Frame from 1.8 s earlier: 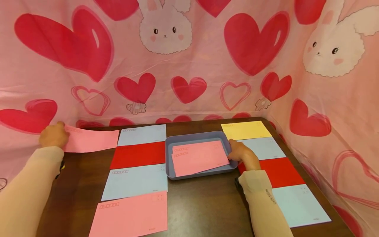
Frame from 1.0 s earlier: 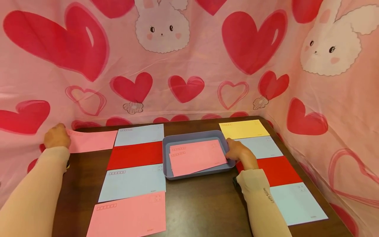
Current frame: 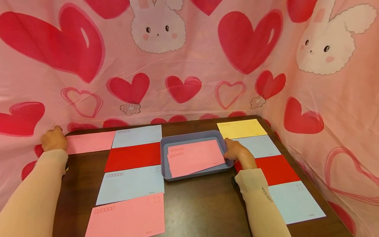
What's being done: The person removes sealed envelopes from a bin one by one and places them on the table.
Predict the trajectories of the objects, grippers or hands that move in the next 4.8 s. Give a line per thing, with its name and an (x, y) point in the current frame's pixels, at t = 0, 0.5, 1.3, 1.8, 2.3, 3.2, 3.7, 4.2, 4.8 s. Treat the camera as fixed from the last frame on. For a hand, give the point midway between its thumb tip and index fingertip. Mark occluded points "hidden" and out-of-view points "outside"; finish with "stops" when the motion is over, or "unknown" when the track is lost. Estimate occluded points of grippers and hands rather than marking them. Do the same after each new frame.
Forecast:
left hand: (55, 134) (77, 119) (144, 122) (171, 148) (176, 156) (177, 156) (177, 154) (176, 156) (175, 153)

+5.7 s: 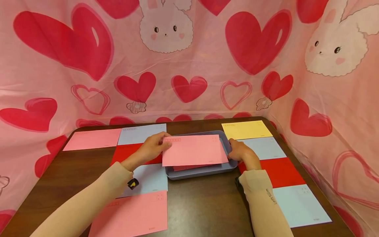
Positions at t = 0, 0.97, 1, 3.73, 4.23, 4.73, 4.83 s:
pink envelope: (192, 150) (134, 138) (131, 139) hidden hidden (83, 161) (83, 160)
left hand: (171, 143) (111, 131) (109, 131) unknown

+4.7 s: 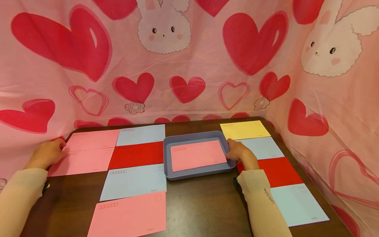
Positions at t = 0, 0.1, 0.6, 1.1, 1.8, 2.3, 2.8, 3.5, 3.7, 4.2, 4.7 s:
pink envelope: (198, 155) (198, 155) (198, 155) (198, 155) (198, 155) (198, 156) (198, 157) (197, 156) (197, 155) (196, 153) (188, 148)
left hand: (61, 151) (65, 147) (116, 134) (164, 142) (178, 151) (179, 152) (180, 154) (179, 151) (178, 154) (177, 151) (167, 143)

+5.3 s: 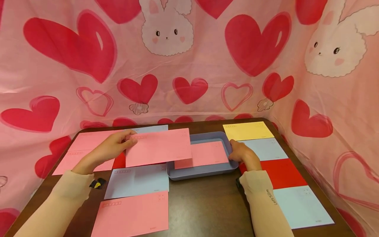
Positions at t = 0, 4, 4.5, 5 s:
pink envelope: (158, 147) hidden hidden (68, 187)

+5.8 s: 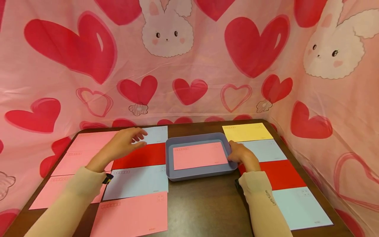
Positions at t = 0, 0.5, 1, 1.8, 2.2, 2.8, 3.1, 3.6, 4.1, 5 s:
pink envelope: (200, 156) (200, 156) (200, 156) (200, 160) (200, 158) (199, 157) (193, 155) (179, 153) (154, 158) (92, 175)
left hand: (145, 141) (177, 150) (180, 155) (184, 156) (184, 154) (183, 152) (177, 147) (162, 144) (137, 148) (69, 164)

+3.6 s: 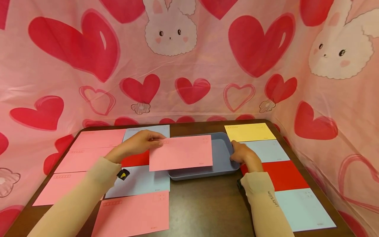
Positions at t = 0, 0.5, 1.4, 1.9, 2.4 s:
pink envelope: (181, 153) (156, 158) (94, 174) (78, 187) (60, 202)
left hand: (164, 144) (139, 147) (72, 163) unknown

